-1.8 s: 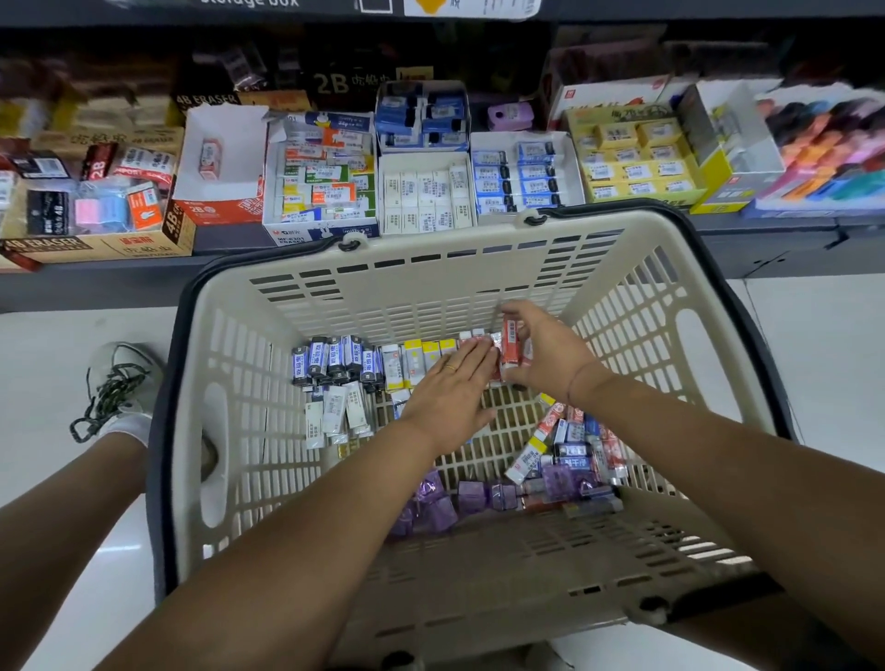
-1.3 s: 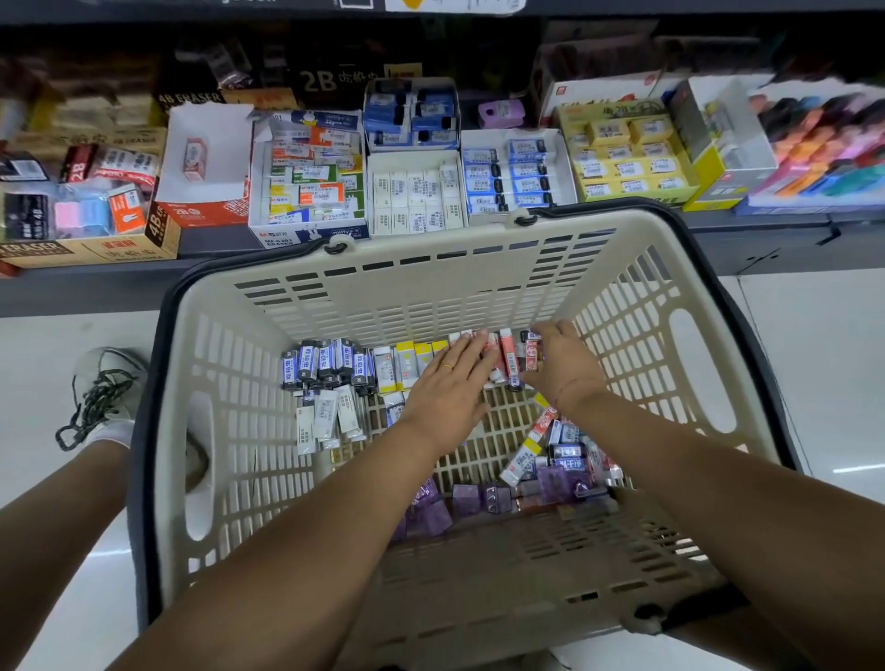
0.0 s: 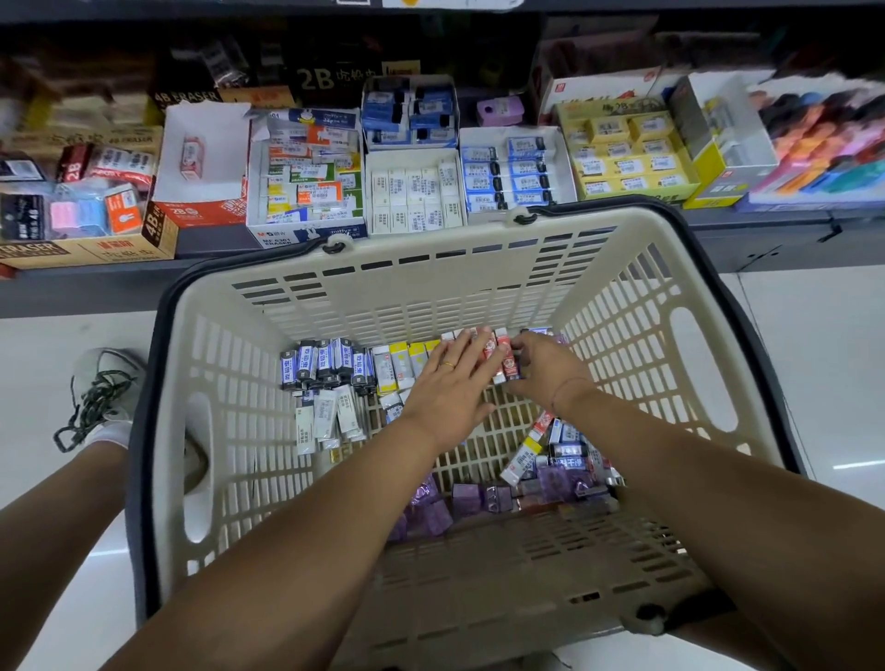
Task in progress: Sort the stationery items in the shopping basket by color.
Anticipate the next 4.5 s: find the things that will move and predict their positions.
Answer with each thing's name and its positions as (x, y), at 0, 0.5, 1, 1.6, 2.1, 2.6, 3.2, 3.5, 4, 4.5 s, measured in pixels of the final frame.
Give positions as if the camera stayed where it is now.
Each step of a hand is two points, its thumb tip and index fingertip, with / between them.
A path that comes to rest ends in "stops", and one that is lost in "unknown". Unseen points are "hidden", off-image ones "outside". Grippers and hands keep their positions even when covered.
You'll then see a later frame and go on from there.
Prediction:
black eraser with blue label: (511, 380) (509, 388) (497, 356) (300, 356) stops
gray eraser with yellow band: hidden hidden hidden hidden hidden (526, 344) (466, 333) (388, 360) stops
gray eraser with yellow band: hidden hidden hidden (558, 385) (558, 385) (558, 385) (558, 385) (558, 385) (550, 395) (483, 356)
left hand: (493, 399)/(503, 338) (491, 397)/(495, 334) (481, 380)/(470, 324) (185, 353)/(150, 296) (170, 349)/(140, 289) (177, 342)/(149, 284) stops
right hand: (507, 386)/(508, 349) (507, 404)/(514, 367) (492, 379)/(499, 347) (300, 377)/(300, 338) (469, 352)/(472, 349) (536, 359)/(539, 348) (459, 333)/(483, 367) (393, 369)/(411, 394) (557, 412)/(534, 374) (471, 374)/(502, 377)

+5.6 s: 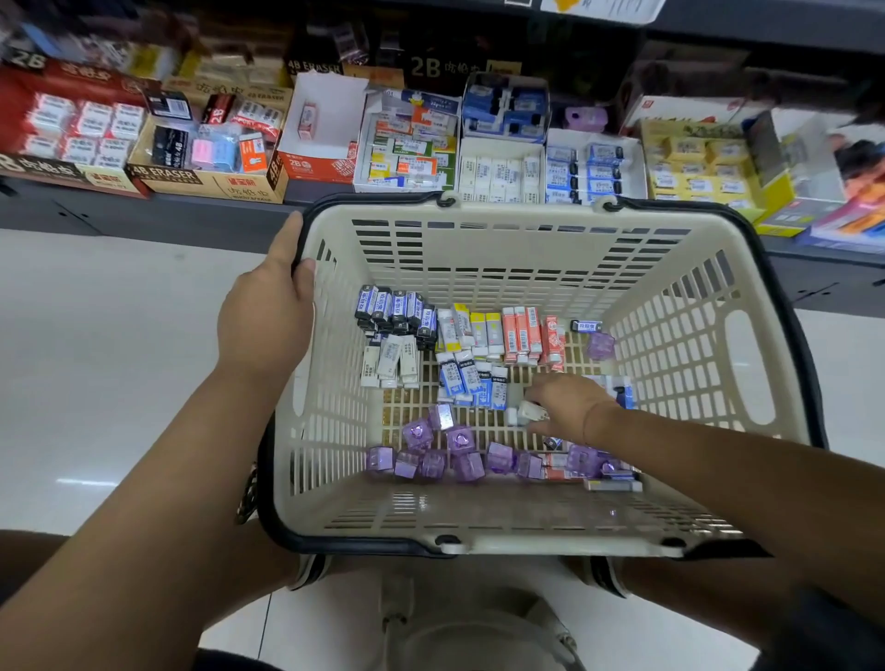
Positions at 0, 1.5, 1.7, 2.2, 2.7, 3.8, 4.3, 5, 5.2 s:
gray eraser with yellow band: (531, 411) (481, 327) stops
red and white eraser: hidden hidden (555, 475) (555, 475) (555, 475) (519, 323) (534, 322) stops
left hand: (306, 256)/(290, 209) (300, 258)/(285, 207) (468, 296)/(472, 261) (528, 468)/(528, 461) (509, 464)/(514, 459) (534, 346)/(520, 361) (532, 334)/(517, 346) (570, 409)/(578, 397) (567, 403)/(565, 391)
right hand: (525, 423)/(529, 406) (454, 376)/(452, 372) (582, 414)/(567, 409) (556, 467)/(541, 446) (558, 468)/(558, 456) (562, 340)/(565, 343) (594, 369)/(586, 367) (620, 422)/(600, 402) (620, 420)/(609, 403)

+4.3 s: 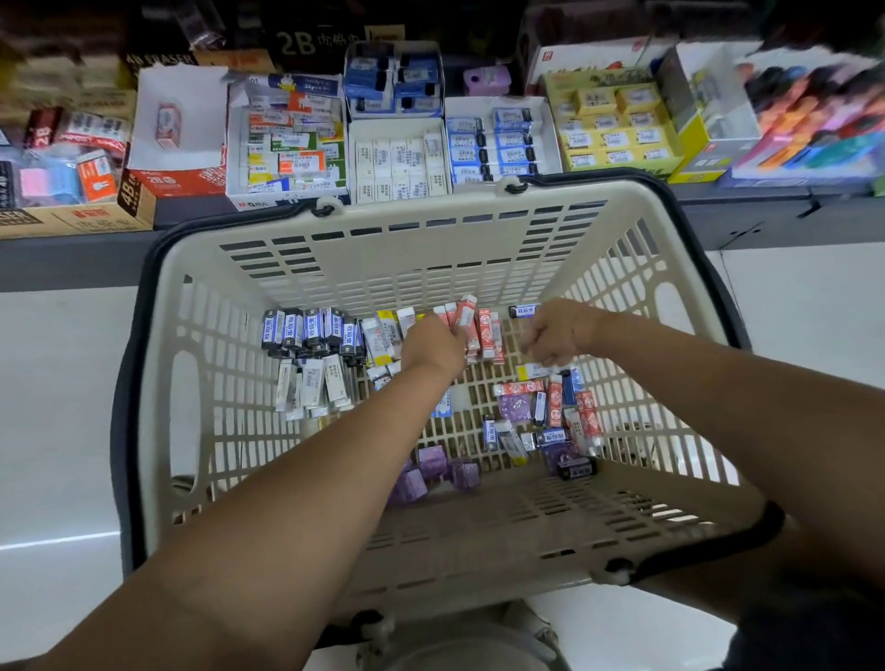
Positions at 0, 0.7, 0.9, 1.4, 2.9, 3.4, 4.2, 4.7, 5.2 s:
red and white eraser: (517, 387) (524, 388) (526, 388) (519, 328) (496, 327) (496, 327) (496, 327) (496, 327) hidden
red and white eraser: (555, 401) (555, 401) (555, 401) (517, 389) (444, 321) stops
red and white eraser: (589, 416) (589, 416) (589, 416) (589, 416) hidden hidden hidden (492, 390) (503, 341)
purple pencil sharpener: (516, 407) (516, 407) (516, 407) (516, 407) (528, 425) (522, 418) stops
left hand: (466, 327)/(454, 342) (517, 399)/(526, 383) (514, 394)/(511, 380) (513, 403)/(500, 400) (532, 433)/(513, 433) (519, 432)/(501, 434) (506, 417)/(496, 419) (479, 349)/(495, 369) (437, 343)/(432, 345)
right hand: (534, 355)/(528, 352) (569, 404)/(549, 385) (569, 402)/(557, 385) (525, 343)/(545, 349) (597, 450)/(561, 420) unknown

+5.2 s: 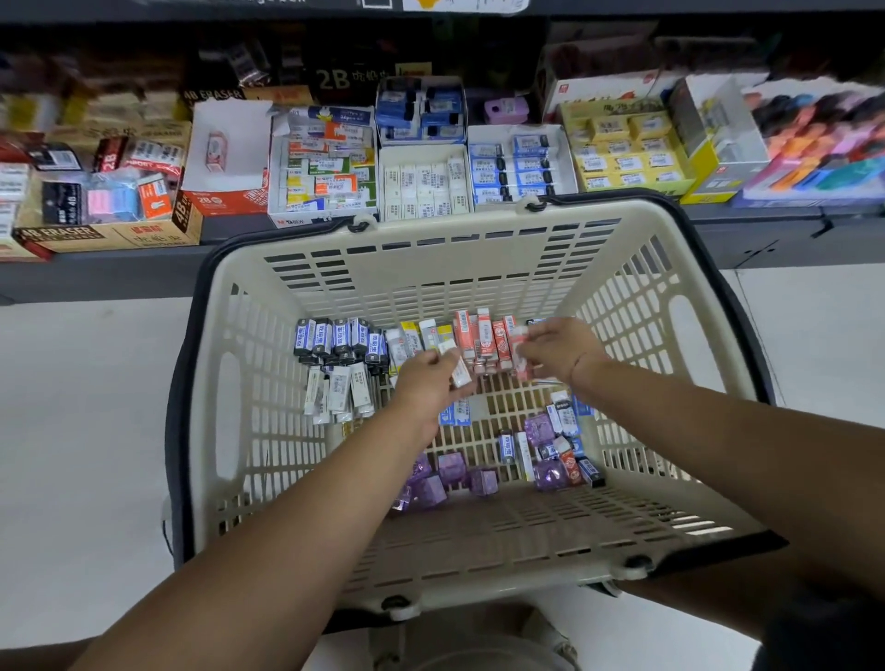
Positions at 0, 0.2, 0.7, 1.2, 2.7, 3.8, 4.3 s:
red and white eraser: (568, 462) (568, 462) (575, 471) (532, 343) (511, 334) stops
white eraser: (455, 364) (449, 364) (449, 394) (437, 354) (461, 346) (367, 388) (351, 389)
left hand: (458, 353)/(453, 355) (456, 360)/(451, 357) (458, 388)/(438, 384) (437, 361)/(427, 353) (457, 349)/(462, 342) (231, 337)/(201, 296) (228, 330)/(202, 285)
right hand: (519, 355)/(517, 346) (517, 341)/(514, 342) (560, 451)/(573, 442) (532, 325)/(533, 316) (508, 336)/(515, 329) (361, 389)/(375, 385) (395, 401)/(393, 394)

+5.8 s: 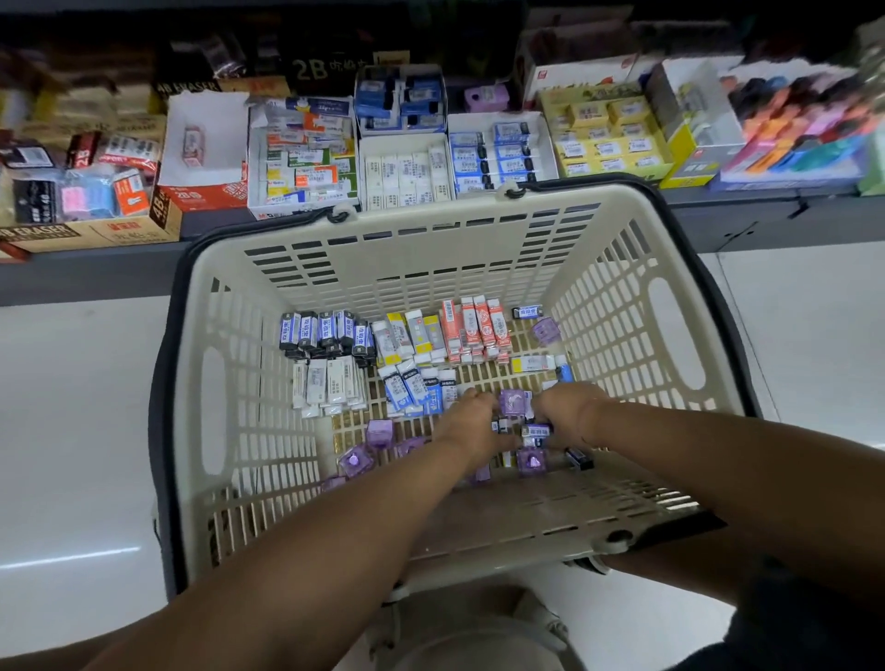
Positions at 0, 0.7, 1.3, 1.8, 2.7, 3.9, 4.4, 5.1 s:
blue and white eraser: hidden hidden (497, 387) (348, 383) (327, 379) (445, 395) stops
gray eraser with yellow band: hidden hidden (454, 383) (317, 367) (292, 379) (353, 399) (380, 407) (328, 381)
black eraser with blue label: hidden hidden (440, 392) hidden hidden (368, 403) (402, 421) (358, 325)
black eraser with blue label: (535, 432) (533, 429) (501, 360) (367, 309) (343, 333) stops
left hand: (518, 441)/(497, 409) (519, 440)/(507, 411) (468, 371)/(474, 363) (338, 359)/(350, 361) (313, 364)/(323, 361) (366, 391)/(363, 389) (393, 399)/(400, 404) (327, 376)/(328, 379)
right hand: (547, 439)/(553, 427) (545, 437)/(546, 420) (493, 385)/(509, 392) (354, 323)/(371, 353) (337, 320)/(341, 334) (461, 398)/(466, 388) (390, 408)/(393, 406) (349, 330)/(355, 321)

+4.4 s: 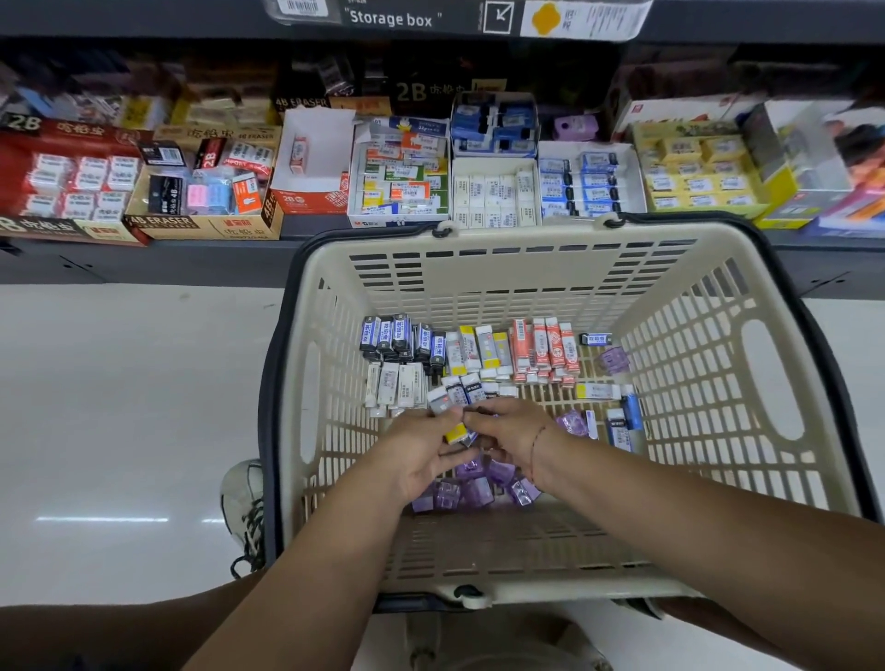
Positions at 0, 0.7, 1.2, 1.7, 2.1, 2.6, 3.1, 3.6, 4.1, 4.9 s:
gray eraser with yellow band: (448, 416) (399, 384) (402, 392) (402, 386) (405, 385) (486, 365) (490, 344) stops
black eraser with blue label: (469, 433) (431, 335) (426, 341) (444, 348) (435, 339) stops
gray eraser with yellow band: (597, 392) (597, 392) (597, 392) (597, 392) (597, 392) (597, 392) (597, 392) (594, 397) (592, 402) (471, 340)
left hand: (465, 411)/(469, 416) (403, 381)/(401, 383) (406, 399)/(396, 389) (406, 397)/(397, 387) (408, 396)/(400, 384) (469, 370)/(466, 365) (452, 395)/(463, 354) (483, 387)/(473, 347) (488, 433)/(481, 372) (473, 384)/(466, 335)
right hand: (460, 418)/(460, 417) (424, 338)/(429, 330) (433, 330)/(426, 326) (464, 336)/(454, 325) (436, 353)/(432, 341) (482, 358)/(483, 366) (480, 367)/(478, 380) (566, 398)/(564, 399) (605, 407)/(595, 385) (471, 354)/(479, 374)

